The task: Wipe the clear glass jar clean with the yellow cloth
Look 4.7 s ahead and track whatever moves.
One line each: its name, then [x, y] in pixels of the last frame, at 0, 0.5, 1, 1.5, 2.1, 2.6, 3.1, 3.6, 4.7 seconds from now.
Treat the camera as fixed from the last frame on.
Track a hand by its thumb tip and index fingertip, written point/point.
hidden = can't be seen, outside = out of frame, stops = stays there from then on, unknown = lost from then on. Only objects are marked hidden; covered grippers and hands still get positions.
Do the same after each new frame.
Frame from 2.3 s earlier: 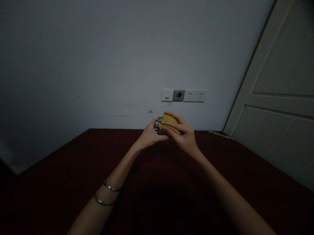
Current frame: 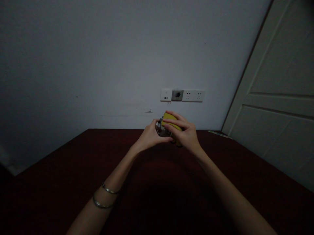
yellow cloth: [172, 124] [176, 128] [173, 124] [171, 123] [176, 125] [174, 124] [177, 128] [176, 127] [174, 129]
left hand: [172, 140]/[164, 122] [173, 144]/[167, 121] [172, 141]/[166, 123] [170, 138]/[165, 125] [175, 136]/[167, 125] [173, 135]/[165, 124] [173, 130]/[169, 129] [165, 124]/[167, 137] [170, 144]/[163, 121]
right hand: [166, 125]/[163, 120] [167, 122]/[165, 117] [166, 125]/[163, 121] [167, 127]/[161, 122] [172, 129]/[167, 124] [170, 130]/[166, 126] [174, 132]/[168, 111] [164, 135]/[170, 111] [164, 126]/[166, 114]

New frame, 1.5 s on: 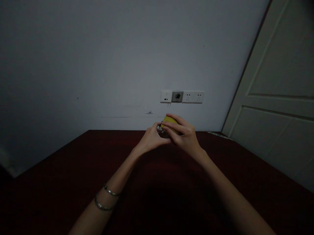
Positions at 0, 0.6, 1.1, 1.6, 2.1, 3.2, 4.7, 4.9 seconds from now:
yellow cloth: [171, 125] [176, 127] [174, 126] [177, 130] [176, 128] [174, 131] [174, 128] [167, 127]
left hand: [171, 140]/[165, 127] [175, 138]/[167, 127] [173, 137]/[165, 126] [173, 132]/[169, 131] [165, 126]/[167, 139] [170, 146]/[163, 123] [170, 143]/[167, 121] [169, 142]/[164, 120]
right hand: [167, 129]/[161, 124] [172, 131]/[168, 126] [170, 132]/[166, 128] [174, 134]/[168, 113] [164, 137]/[170, 113] [164, 128]/[167, 116] [169, 127]/[164, 121] [163, 137]/[157, 129]

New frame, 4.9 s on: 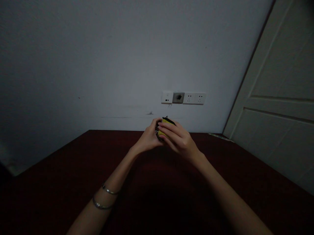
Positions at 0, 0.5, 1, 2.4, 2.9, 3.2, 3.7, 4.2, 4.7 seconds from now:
clear glass jar: [159, 131] [164, 132] [166, 131] [165, 131] [163, 129] [161, 127] [163, 130] [167, 133] [164, 131]
yellow cloth: [167, 127] [177, 131] [179, 133] [177, 130] [173, 127] [171, 126] [174, 128] [180, 133] [173, 131]
left hand: [169, 143]/[164, 121] [172, 147]/[166, 123] [172, 149]/[167, 124] [173, 145]/[168, 123] [172, 140]/[166, 123] [171, 137]/[165, 125] [171, 144]/[166, 124] [174, 149]/[169, 127] [168, 134]/[168, 136]
right hand: [163, 138]/[157, 129] [173, 124]/[168, 120] [176, 123]/[170, 118] [172, 126]/[166, 119] [169, 128]/[164, 121] [168, 133]/[161, 126] [170, 128]/[165, 122] [177, 121]/[170, 117] [162, 146]/[165, 114]

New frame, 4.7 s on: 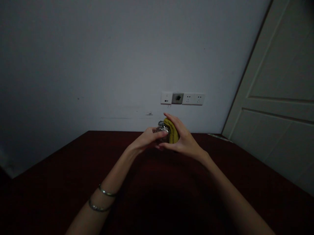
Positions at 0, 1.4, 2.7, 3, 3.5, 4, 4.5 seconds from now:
yellow cloth: [172, 131] [175, 133] [168, 125] [175, 136] [172, 129] [170, 125] [171, 125]
left hand: [168, 134]/[167, 136] [170, 147]/[165, 126] [168, 144]/[164, 124] [172, 150]/[166, 125] [169, 145]/[163, 123] [169, 142]/[161, 121] [170, 138]/[163, 122]
right hand: [161, 146]/[164, 114] [164, 129]/[162, 123] [162, 134]/[154, 129] [170, 123]/[166, 120] [168, 128]/[162, 122] [168, 129]/[162, 122] [169, 131]/[163, 126]

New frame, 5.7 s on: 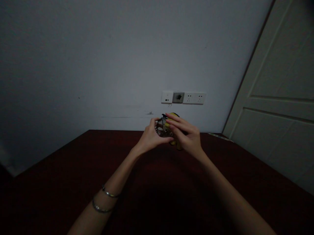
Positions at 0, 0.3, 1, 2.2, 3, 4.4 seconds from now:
clear glass jar: [163, 128] [156, 127] [158, 128] [161, 129] [165, 135] [170, 128]
yellow cloth: [174, 127] [165, 125] [168, 124] [172, 122] [173, 125] [180, 129]
left hand: [172, 139]/[162, 121] [167, 137]/[160, 121] [168, 140]/[160, 121] [171, 144]/[164, 120] [174, 151]/[171, 123] [173, 151]/[163, 120]
right hand: [171, 127]/[165, 122] [164, 139]/[153, 134] [164, 138]/[154, 132] [168, 134]/[160, 129] [173, 128]/[164, 125] [167, 135]/[173, 111]

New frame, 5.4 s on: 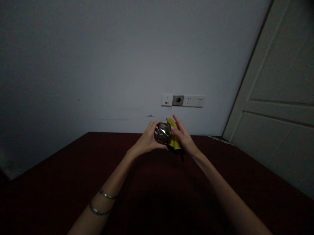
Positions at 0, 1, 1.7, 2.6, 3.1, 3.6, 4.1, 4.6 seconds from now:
yellow cloth: [174, 134] [169, 128] [166, 131] [172, 130] [167, 131] [172, 130] [176, 134] [173, 131]
left hand: [169, 149]/[164, 124] [167, 145]/[163, 122] [167, 145]/[167, 124] [167, 148]/[167, 123] [167, 145]/[165, 126] [172, 147]/[168, 128] [173, 149]/[167, 127] [171, 143]/[166, 128]
right hand: [170, 128]/[171, 115] [166, 135]/[163, 126] [163, 139]/[157, 130] [168, 132]/[164, 125] [164, 138]/[158, 131] [167, 130]/[163, 125] [170, 127]/[166, 123] [169, 129]/[166, 124]

